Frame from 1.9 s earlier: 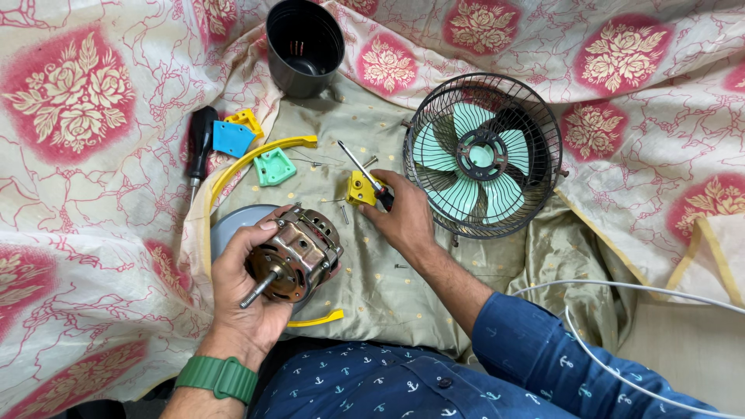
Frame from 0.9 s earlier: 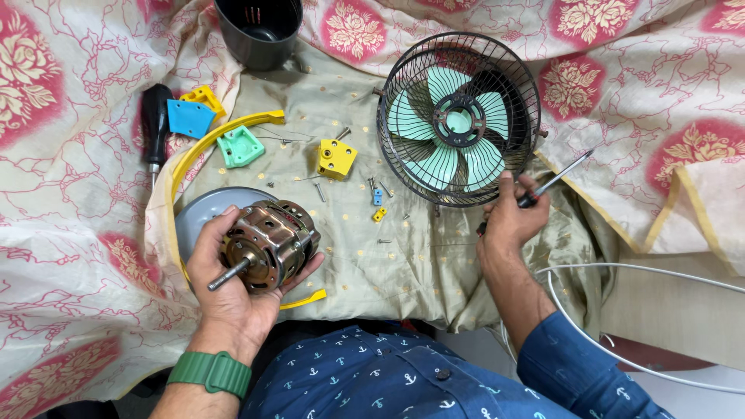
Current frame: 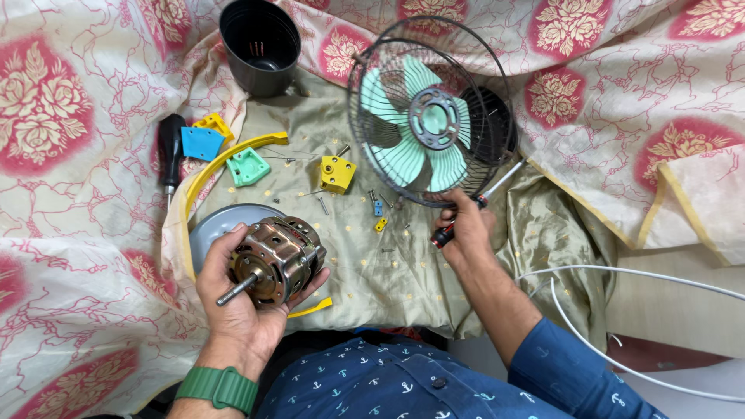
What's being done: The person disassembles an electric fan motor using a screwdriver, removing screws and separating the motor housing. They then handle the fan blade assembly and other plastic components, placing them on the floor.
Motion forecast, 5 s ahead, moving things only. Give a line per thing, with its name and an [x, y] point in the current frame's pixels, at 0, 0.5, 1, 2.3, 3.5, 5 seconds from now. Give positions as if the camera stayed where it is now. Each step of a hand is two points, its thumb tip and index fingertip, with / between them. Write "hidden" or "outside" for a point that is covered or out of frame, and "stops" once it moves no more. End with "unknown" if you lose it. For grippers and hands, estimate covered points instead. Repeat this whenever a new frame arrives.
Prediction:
metal fan motor: [277, 260] [282, 260] [303, 250] [358, 232] [354, 232] [358, 224]
red and black screwdriver: [476, 204] [446, 178] [509, 153] [508, 159] [430, 171] [429, 176]
black fan cage with mint blades: [432, 115] [378, 114] stops
left hand: [236, 229]/[270, 224] [241, 232]/[273, 226] [276, 223]/[299, 212] [344, 198]/[356, 193] [375, 230]/[358, 189] [384, 237]/[366, 185]
right hand: [451, 193]/[453, 200] [414, 177]/[418, 181] [487, 147]/[488, 149] [480, 157]/[475, 155] [397, 203]/[390, 200] [397, 213]/[391, 209]

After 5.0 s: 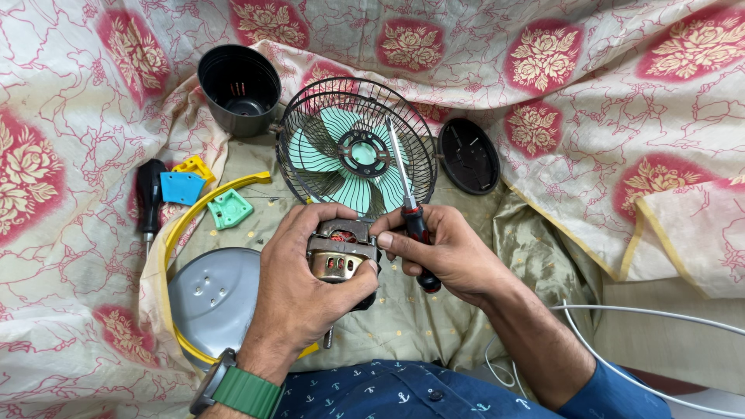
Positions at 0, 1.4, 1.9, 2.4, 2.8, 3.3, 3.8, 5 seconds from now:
metal fan motor: [343, 256] [351, 265] [360, 275] [363, 273] [365, 273] [363, 271] [362, 270] [375, 269]
left hand: [370, 269]/[350, 218] [375, 273]/[363, 231] [384, 274]/[373, 233] [382, 271]/[376, 231] [385, 272]/[379, 234] [385, 270]/[380, 232] [383, 267]/[378, 231] [392, 260]/[388, 224]
right hand: [381, 243]/[376, 239] [385, 241]/[385, 244] [405, 221]/[395, 234] [398, 233]/[391, 233] [390, 233]/[387, 236] [392, 217]/[383, 231] [402, 225]/[388, 231] [410, 225]/[394, 223]

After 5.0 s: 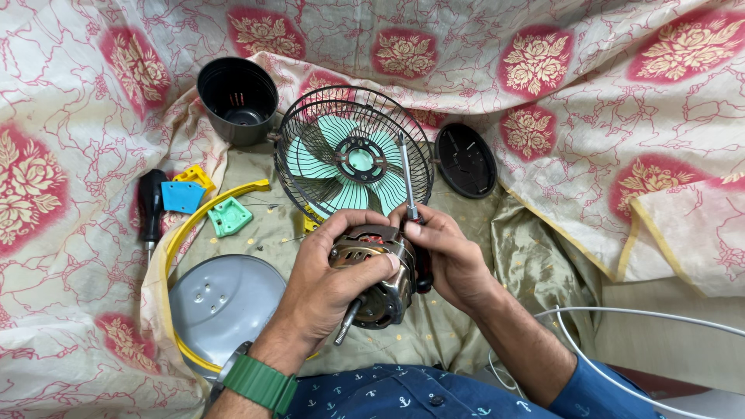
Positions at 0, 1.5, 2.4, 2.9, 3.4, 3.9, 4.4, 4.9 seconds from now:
metal fan motor: [372, 272] [370, 282] [348, 245] [347, 250] [291, 244] [291, 249] stops
red and black screwdriver: [413, 214] [401, 223] [400, 229] [403, 233] [379, 238] [368, 248] [368, 253] [368, 255]
left hand: [389, 263]/[385, 228] [388, 269]/[383, 239] [350, 227]/[323, 224] [373, 247]/[335, 217] [315, 247]/[274, 218] [316, 253]/[277, 224] [315, 258]/[278, 231] [311, 261]/[279, 232]
right hand: [407, 228]/[392, 226] [398, 230]/[384, 239] [375, 257]/[371, 224] [393, 246]/[376, 225] [393, 256]/[383, 229] [383, 261]/[373, 238] [383, 266]/[375, 241] [380, 269]/[375, 243]

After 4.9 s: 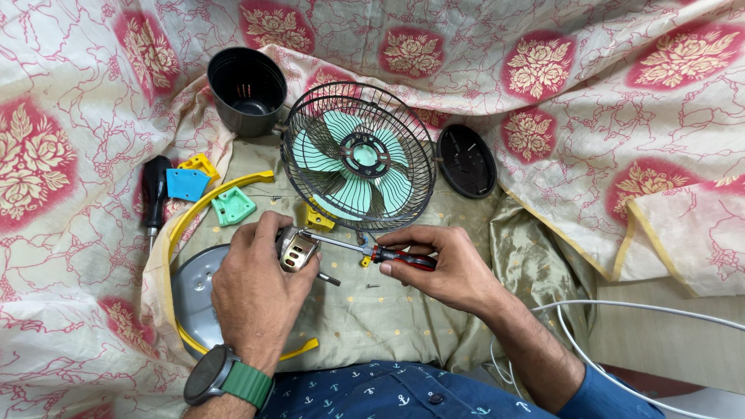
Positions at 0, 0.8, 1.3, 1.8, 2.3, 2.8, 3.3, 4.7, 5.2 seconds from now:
metal fan motor: [296, 249] [292, 249] [292, 251] [290, 253] [278, 249] [280, 249] [277, 251] [270, 224] [305, 229]
red and black screwdriver: [371, 253] [367, 263] [367, 260] [364, 269] [348, 269] [352, 270] [350, 273] [382, 228] [372, 225]
left hand: [315, 257]/[284, 227] [312, 256]/[282, 230] [314, 260]/[285, 231] [311, 261]/[285, 232] [296, 259]/[274, 226] [301, 260]/[277, 225] [299, 263]/[274, 229] [270, 205]/[261, 207] [290, 214]/[300, 216]
right hand: [383, 267]/[379, 241] [390, 258]/[385, 272] [379, 275]/[380, 257] [386, 260]/[373, 285] [362, 291]/[364, 262] [360, 283]/[357, 262] [369, 276]/[361, 291] [389, 239]/[375, 231] [335, 254]/[345, 237]

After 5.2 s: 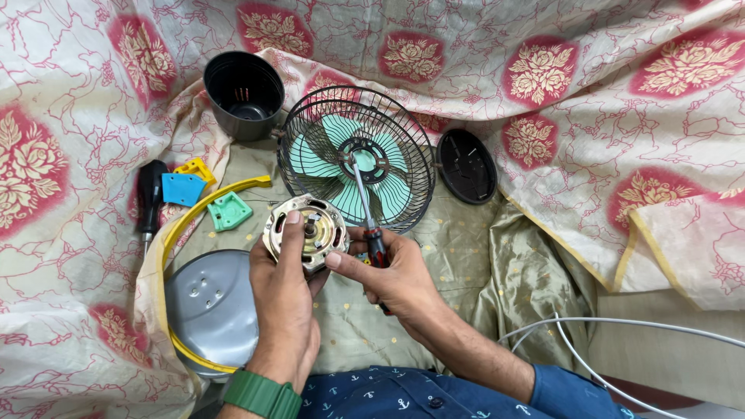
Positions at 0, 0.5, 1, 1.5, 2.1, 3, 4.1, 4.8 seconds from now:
metal fan motor: [306, 234] [333, 265] [336, 269] [296, 247] [284, 252] [281, 257] [276, 240] [274, 249]
red and black screwdriver: [372, 230] [382, 219] [384, 229] [386, 236] [369, 251] [367, 256] [355, 262] [355, 269]
left hand: [291, 219]/[301, 221] [358, 286]/[324, 222] [360, 282]/[332, 227] [317, 255]/[284, 212] [305, 260]/[272, 216] [303, 269]/[275, 224] [296, 255]/[259, 193] [292, 264]/[263, 209]
right hand: [335, 259]/[345, 242] [359, 279]/[352, 225] [370, 274]/[357, 230] [395, 269]/[386, 231] [386, 274]/[381, 244] [381, 278]/[372, 245] [365, 286]/[372, 268] [366, 286]/[369, 272]

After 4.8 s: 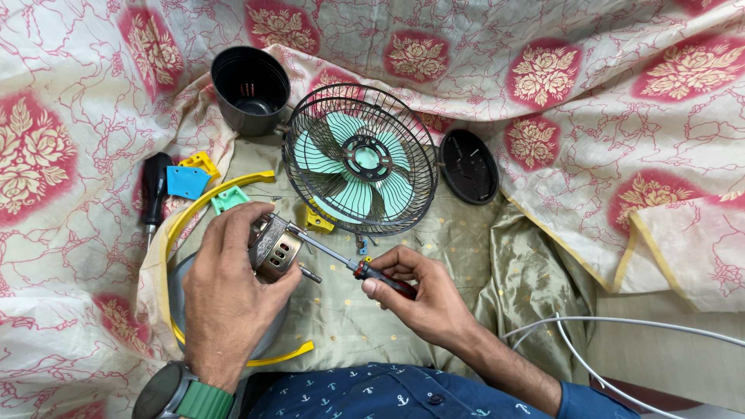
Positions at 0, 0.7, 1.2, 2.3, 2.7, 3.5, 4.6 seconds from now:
metal fan motor: [275, 247] [273, 252] [275, 247] [265, 226] [271, 224] [277, 219] [287, 228]
red and black screwdriver: [355, 268] [356, 272] [361, 277] [356, 278] [371, 267] [381, 264] [394, 255]
left hand: [293, 262]/[264, 207] [293, 266]/[263, 219] [300, 262]/[268, 216] [252, 214]/[259, 219] [257, 218]/[266, 227] [293, 231]/[254, 214] [326, 252]/[250, 205]
right hand: [366, 285]/[370, 271] [366, 293]/[368, 285] [384, 281]/[365, 304] [374, 293]/[369, 283] [388, 285]/[380, 274] [397, 282]/[390, 270] [401, 277]/[401, 255]

